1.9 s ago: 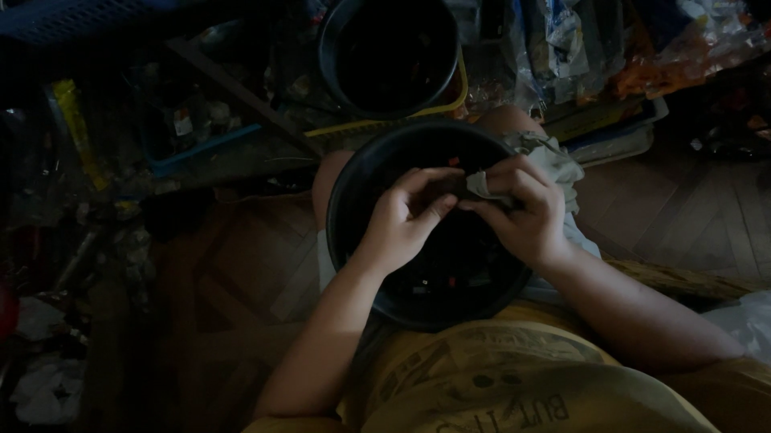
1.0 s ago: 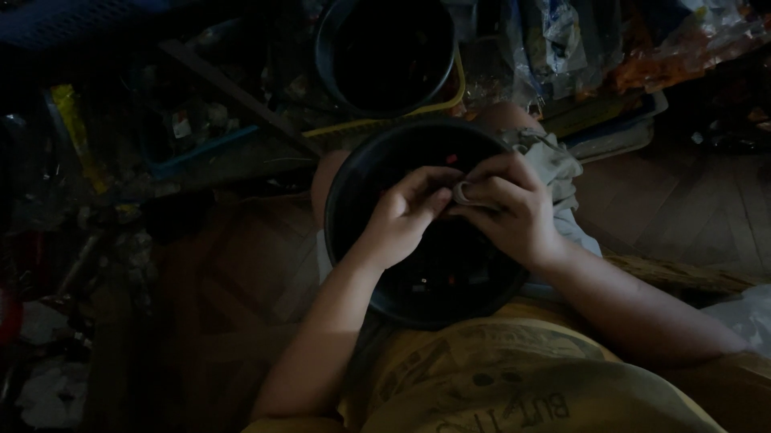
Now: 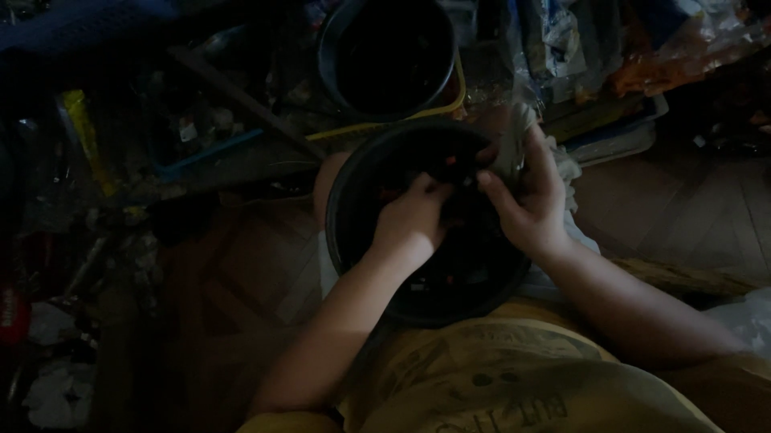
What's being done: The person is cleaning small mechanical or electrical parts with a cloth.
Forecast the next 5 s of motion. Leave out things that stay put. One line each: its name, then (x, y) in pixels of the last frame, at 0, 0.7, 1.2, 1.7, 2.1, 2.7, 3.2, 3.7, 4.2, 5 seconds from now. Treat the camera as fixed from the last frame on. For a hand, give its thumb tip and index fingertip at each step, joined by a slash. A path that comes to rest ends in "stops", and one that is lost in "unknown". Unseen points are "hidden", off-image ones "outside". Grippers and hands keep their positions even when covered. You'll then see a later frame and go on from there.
small grey cloth: (513, 147) (478, 185) (477, 175) (492, 184) (488, 171) (477, 184) (488, 184) (475, 190) (475, 195) (472, 163)
small black plastic part: (455, 192) (444, 192) (455, 186) (455, 180) (464, 180) (451, 189) (458, 182) (444, 195) (447, 197) (451, 175)
left hand: (434, 221)/(442, 188) (448, 203)/(437, 173) (440, 184)/(441, 185) (441, 187)/(451, 176) (453, 195)/(450, 177) (428, 179)/(434, 183) (385, 157)/(439, 172) (428, 174)/(430, 190) (434, 179)/(437, 192) (435, 180)/(442, 189)
right hand: (486, 178)/(522, 115) (465, 202)/(475, 187) (461, 206)/(471, 166) (469, 194)/(479, 182) (469, 189)/(483, 162) (451, 214)/(469, 167) (460, 205)/(481, 170) (448, 227)/(461, 172) (454, 221)/(467, 181) (464, 196)/(465, 151)

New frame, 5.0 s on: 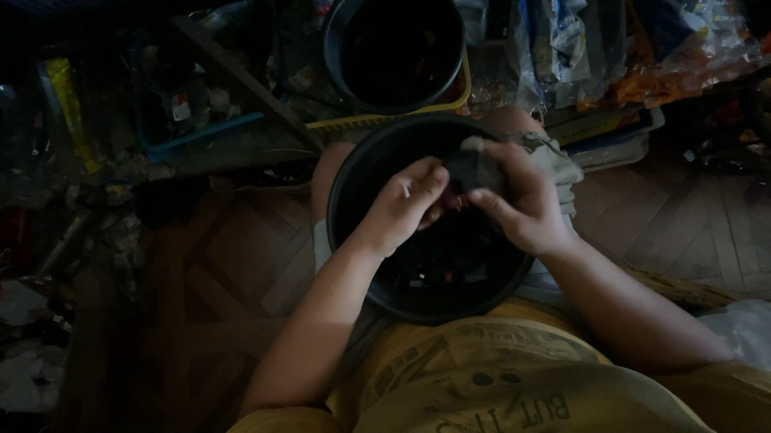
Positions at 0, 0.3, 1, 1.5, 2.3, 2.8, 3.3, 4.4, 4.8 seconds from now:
small grey cloth: (484, 162) (474, 178) (462, 164) (451, 173) (483, 193) (490, 178) (500, 157) (464, 207) (511, 165)
small black plastic part: (463, 173) (458, 189) (439, 175) (434, 178) (454, 185) (442, 187) hidden hidden hidden
left hand: (446, 177)/(452, 186) (444, 176)/(448, 186) (444, 184)/(430, 166) (450, 187)/(433, 168) (456, 200)/(442, 168) (447, 195)/(434, 185) (466, 274)/(468, 231) (449, 203)/(449, 160) (460, 210)/(459, 169)
right hand: (474, 194)/(478, 149) (468, 203)/(465, 162) (461, 203)/(463, 157) (461, 198)/(453, 172) (461, 208)/(473, 187) (476, 190)/(485, 181) (492, 172)/(496, 156) (475, 211)/(467, 206) (516, 173)/(517, 167)

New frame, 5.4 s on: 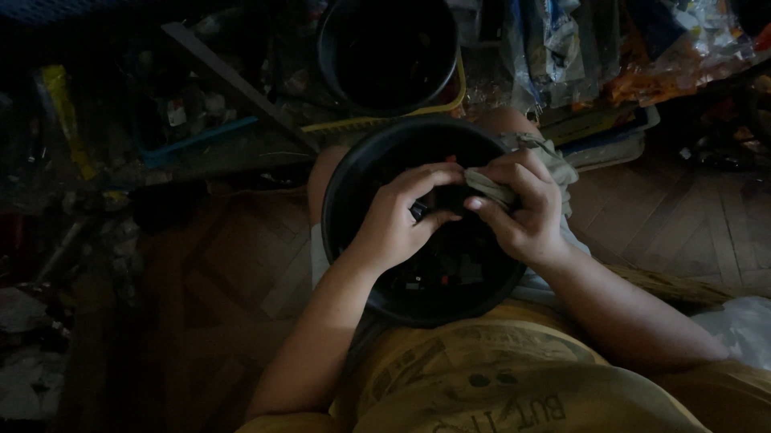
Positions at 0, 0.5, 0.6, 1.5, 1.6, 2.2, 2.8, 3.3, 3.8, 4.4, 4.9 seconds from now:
small grey cloth: (488, 185) (485, 179) (483, 180) (488, 175) (488, 175) (469, 182) (487, 179) (481, 172) (482, 203) (482, 199) (477, 199)
black plastic switch part: (451, 197) (454, 198) (453, 198) (436, 161) (443, 170) (435, 178) (432, 176) (462, 188) (464, 180) (455, 181) (446, 178)
left hand: (459, 217)/(463, 176) (456, 216)/(462, 177) (453, 216)/(459, 177) (435, 176)/(433, 135) (432, 177)/(427, 127) (451, 194)/(442, 166) (441, 185)/(424, 171) (460, 211)/(461, 182) (456, 197)/(465, 163) (447, 190)/(454, 168) (450, 191)/(450, 171)
right hand: (468, 202)/(481, 172) (473, 192)/(480, 174) (469, 194)/(476, 175) (478, 174)/(485, 162) (479, 178)/(485, 163) (469, 190)/(476, 175) (479, 182)/(485, 172) (483, 172)/(468, 157) (481, 189)/(469, 181) (477, 196)/(469, 183) (463, 197)/(463, 179)

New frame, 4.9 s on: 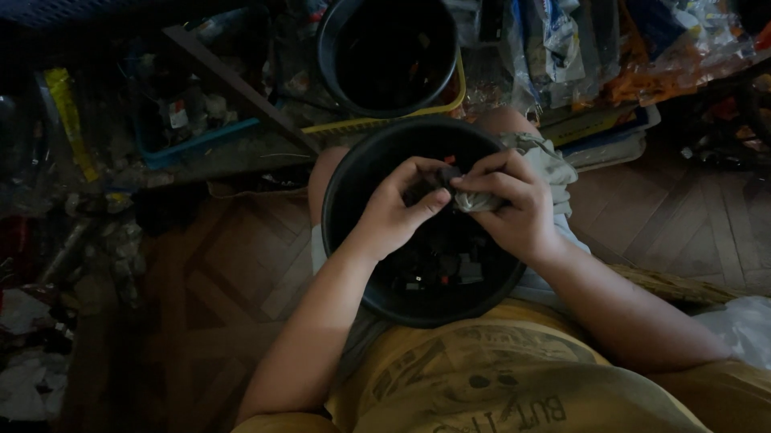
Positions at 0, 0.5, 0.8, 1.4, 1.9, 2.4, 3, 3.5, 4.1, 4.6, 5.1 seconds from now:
small grey cloth: (475, 201) (462, 204) (461, 210) (450, 216) (475, 160) (480, 154) (441, 163) (462, 143) (435, 163) (434, 160) (460, 153)
black plastic switch part: (443, 180) (388, 126) (358, 60) hidden hidden hidden hidden hidden hidden hidden hidden
small black plastic part: hidden hidden hidden hidden hidden hidden hidden (412, 175) (415, 174) (413, 172) (427, 168)
left hand: (447, 193)/(448, 173) (380, 136)/(387, 110) (348, 41)/(355, 40) (386, 91)/(374, 73) (408, 107)/(420, 109) (392, 130)/(405, 131) (380, 245)/(396, 230) (406, 173)/(401, 154) (413, 177)/(407, 153) (411, 180)/(410, 160) (420, 181)/(421, 166)
right hand: (461, 199)/(460, 181) (461, 211)/(467, 191) (453, 225)/(485, 223) (457, 235)/(449, 219) (467, 187)/(466, 155) (476, 202)/(474, 159) (439, 191)/(440, 151) (463, 168)/(467, 139) (433, 192)/(437, 171) (433, 192)/(437, 158) (445, 174)/(463, 158)

